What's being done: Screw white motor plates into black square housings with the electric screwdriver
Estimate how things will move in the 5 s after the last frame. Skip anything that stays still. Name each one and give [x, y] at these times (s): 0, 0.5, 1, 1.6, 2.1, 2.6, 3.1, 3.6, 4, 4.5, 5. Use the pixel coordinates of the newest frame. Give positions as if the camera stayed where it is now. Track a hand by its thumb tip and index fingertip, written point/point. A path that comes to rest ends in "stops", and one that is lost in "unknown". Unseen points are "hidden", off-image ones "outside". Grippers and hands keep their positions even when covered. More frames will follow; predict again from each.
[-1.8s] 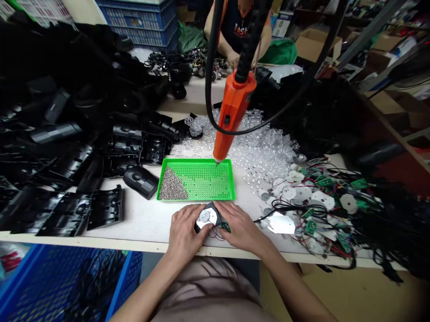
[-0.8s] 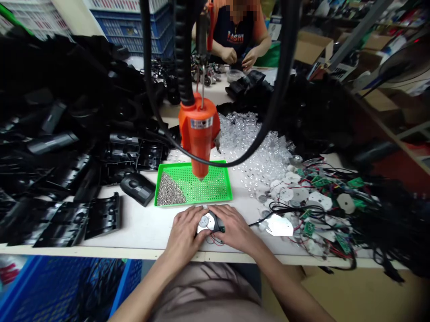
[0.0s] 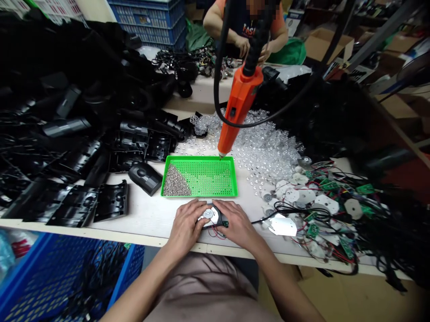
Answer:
orange electric screwdriver: [239, 107] [247, 149] [300, 151] [269, 164] [262, 170] [284, 194] [270, 193] [276, 179] [280, 169] [274, 170] [282, 198]
left hand: [207, 217]/[211, 206] [207, 218]/[210, 207] [207, 225]/[200, 202] [207, 219]/[206, 200] [208, 218]/[209, 207] stops
right hand: [216, 226]/[210, 202] [209, 179]/[231, 140] [238, 166]/[251, 144] [235, 171]/[227, 160] [231, 174]/[227, 164] [241, 207]/[231, 172] [221, 207]/[217, 181] unknown

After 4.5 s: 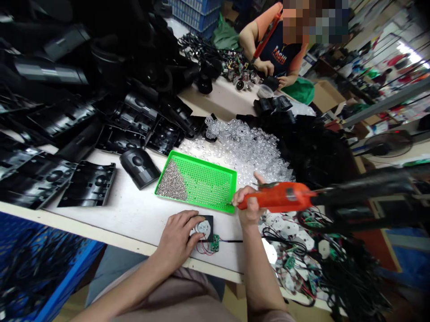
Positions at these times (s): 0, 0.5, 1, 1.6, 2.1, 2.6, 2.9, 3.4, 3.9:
orange electric screwdriver: [277, 198] [283, 236] [264, 240] [320, 265] [326, 289] [322, 289] [320, 265] [268, 234] [276, 258]
left hand: [201, 230]/[204, 220] [202, 231]/[205, 220] [201, 231]/[205, 221] [207, 247]/[206, 239] [204, 251]/[206, 249] [204, 254]/[210, 248] [199, 240]/[201, 218] [197, 234]/[200, 216] [196, 234]/[201, 216]
right hand: [254, 198]/[252, 181] [250, 241]/[244, 198] [226, 237]/[223, 222] [284, 267]/[255, 218] [284, 291]/[253, 230] [281, 295]/[249, 233] [283, 270]/[262, 218] [231, 241]/[225, 215] [244, 254]/[225, 224]

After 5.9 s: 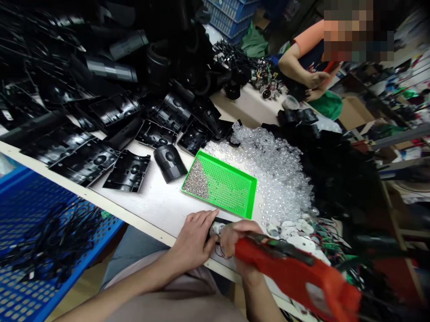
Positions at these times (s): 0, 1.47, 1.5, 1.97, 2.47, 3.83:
orange electric screwdriver: hidden [295, 252] [295, 254] [294, 275] [285, 269] [297, 143]
black square housing: [219, 229] [218, 231] [218, 231] [217, 230] [217, 229] [228, 235]
white plate with wired circuit board: [217, 230] [219, 232] [218, 232] [217, 231] [216, 230] [279, 237]
left hand: [215, 236]/[221, 211] [217, 236]/[222, 214] [217, 236]/[222, 214] [215, 237]/[221, 213] [215, 239]/[221, 213] [230, 242]/[236, 218]

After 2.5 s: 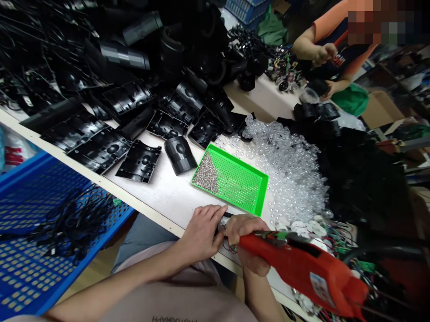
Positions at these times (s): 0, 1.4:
orange electric screwdriver: [302, 270] [318, 139]
black square housing: [225, 224] [235, 229]
white plate with wired circuit board: [224, 224] [290, 237]
left hand: [222, 233]/[230, 208] [238, 237]/[246, 214]
right hand: [256, 259]/[237, 236] [300, 240]/[288, 226]

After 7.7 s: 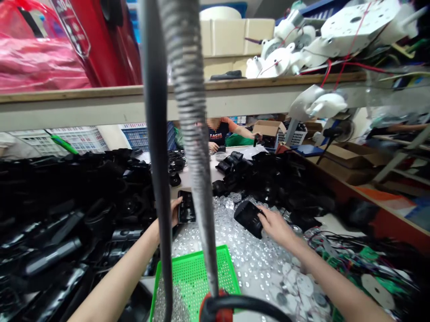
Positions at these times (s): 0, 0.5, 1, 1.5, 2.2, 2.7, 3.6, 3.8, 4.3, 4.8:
black square housing: [187, 207] [196, 202] [203, 199] [208, 197] stops
black square housing: [249, 217] [226, 198] hidden hidden hidden hidden [241, 215] [246, 201] [226, 165] hidden
black square housing: hidden hidden hidden hidden [222, 207] [216, 215] [184, 191] [188, 196] stops
black square housing with clear lens: hidden hidden hidden hidden [231, 195] [234, 201] [248, 236] [248, 236] [250, 235] [247, 220]
right hand: [260, 214]/[252, 209] [230, 195]/[228, 197] unknown

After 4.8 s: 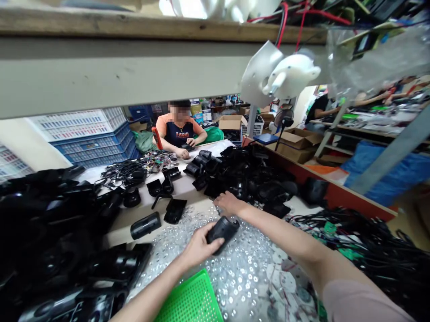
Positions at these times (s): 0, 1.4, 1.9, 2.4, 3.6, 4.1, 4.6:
black square housing: [175, 211] [178, 205] [161, 201] stops
black square housing with clear lens: [222, 233] [213, 206] [213, 206] [213, 206] hidden hidden hidden
left hand: [222, 240]/[223, 230] [178, 217]/[173, 195] [155, 230]/[154, 216] [133, 248]/[138, 235] [187, 229]/[192, 228] [213, 208]/[214, 207] [211, 209]/[211, 219]

